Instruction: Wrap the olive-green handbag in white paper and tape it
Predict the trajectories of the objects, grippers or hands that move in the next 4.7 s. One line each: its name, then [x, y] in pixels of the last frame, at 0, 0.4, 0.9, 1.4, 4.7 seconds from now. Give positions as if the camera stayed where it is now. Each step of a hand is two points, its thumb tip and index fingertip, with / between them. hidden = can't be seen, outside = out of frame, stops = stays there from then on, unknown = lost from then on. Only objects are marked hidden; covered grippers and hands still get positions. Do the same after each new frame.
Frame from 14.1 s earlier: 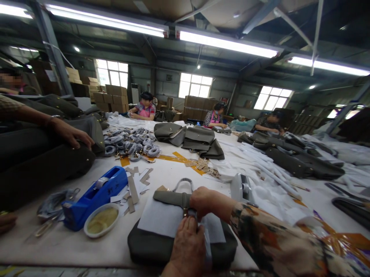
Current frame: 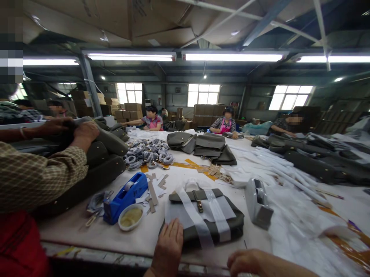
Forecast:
olive-green handbag with white paper: [202, 218] [202, 217] [202, 217] [201, 222] [207, 189]
white wrapping strip: [219, 215] [219, 215] [219, 215] [219, 215] [221, 191]
white wrapping strip: [195, 216] [188, 209] [193, 221] [208, 226] hidden
left hand: [174, 237]/[182, 225] [176, 237]/[181, 227] [175, 237]/[181, 227] [174, 236]/[181, 227] [182, 189]/[184, 185]
right hand: outside/[230, 266] [195, 227]/[195, 211] [198, 222]/[191, 210] [212, 200]/[210, 200] [192, 244]/[183, 224]

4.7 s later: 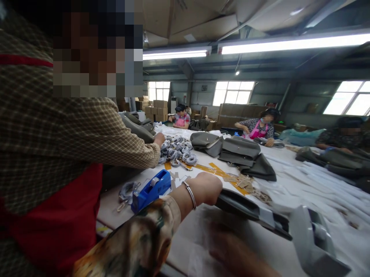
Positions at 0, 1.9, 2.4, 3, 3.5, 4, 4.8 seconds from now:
olive-green handbag with white paper: [246, 209] [231, 247] [228, 248] [211, 240] [213, 237] [214, 237] [228, 241]
white wrapping strip: [266, 218] [245, 240] stops
white wrapping strip: hidden hidden hidden [187, 218] [189, 216] [193, 212] [198, 236]
left hand: [212, 201]/[214, 196] [198, 250]/[203, 243] [192, 259]/[199, 250] [192, 257]/[197, 250] [194, 251]/[199, 245] [193, 252]/[200, 246] [198, 249]/[202, 239]

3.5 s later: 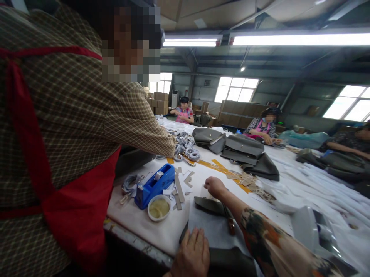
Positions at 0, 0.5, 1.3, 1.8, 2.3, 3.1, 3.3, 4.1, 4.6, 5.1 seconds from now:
olive-green handbag with white paper: [223, 235] [223, 234] [238, 239] [241, 241] stops
white wrapping strip: [194, 212] [198, 208] [205, 233] [203, 225] [205, 224] [206, 223] [205, 219] [203, 217] [201, 215] [200, 214]
right hand: [204, 186]/[206, 187] [207, 183]/[207, 184] [211, 216]/[211, 222] [214, 229]/[211, 237] [212, 233]/[211, 242] [211, 227]/[208, 216] [212, 225]/[210, 214] [211, 219]/[211, 204] [209, 215]/[210, 202] [208, 216]/[209, 207]

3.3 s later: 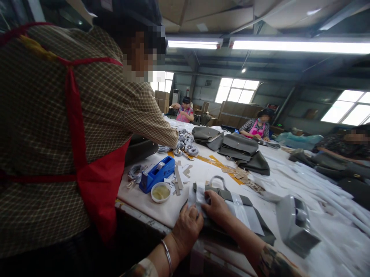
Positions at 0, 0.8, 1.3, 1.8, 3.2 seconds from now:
white wrapping strip: [200, 200] [198, 199] [196, 197] [196, 196] [192, 198]
right hand: [206, 206]/[204, 197] [205, 200]/[206, 190] [203, 196]/[204, 187] [202, 198]/[204, 192] [196, 198]/[196, 182]

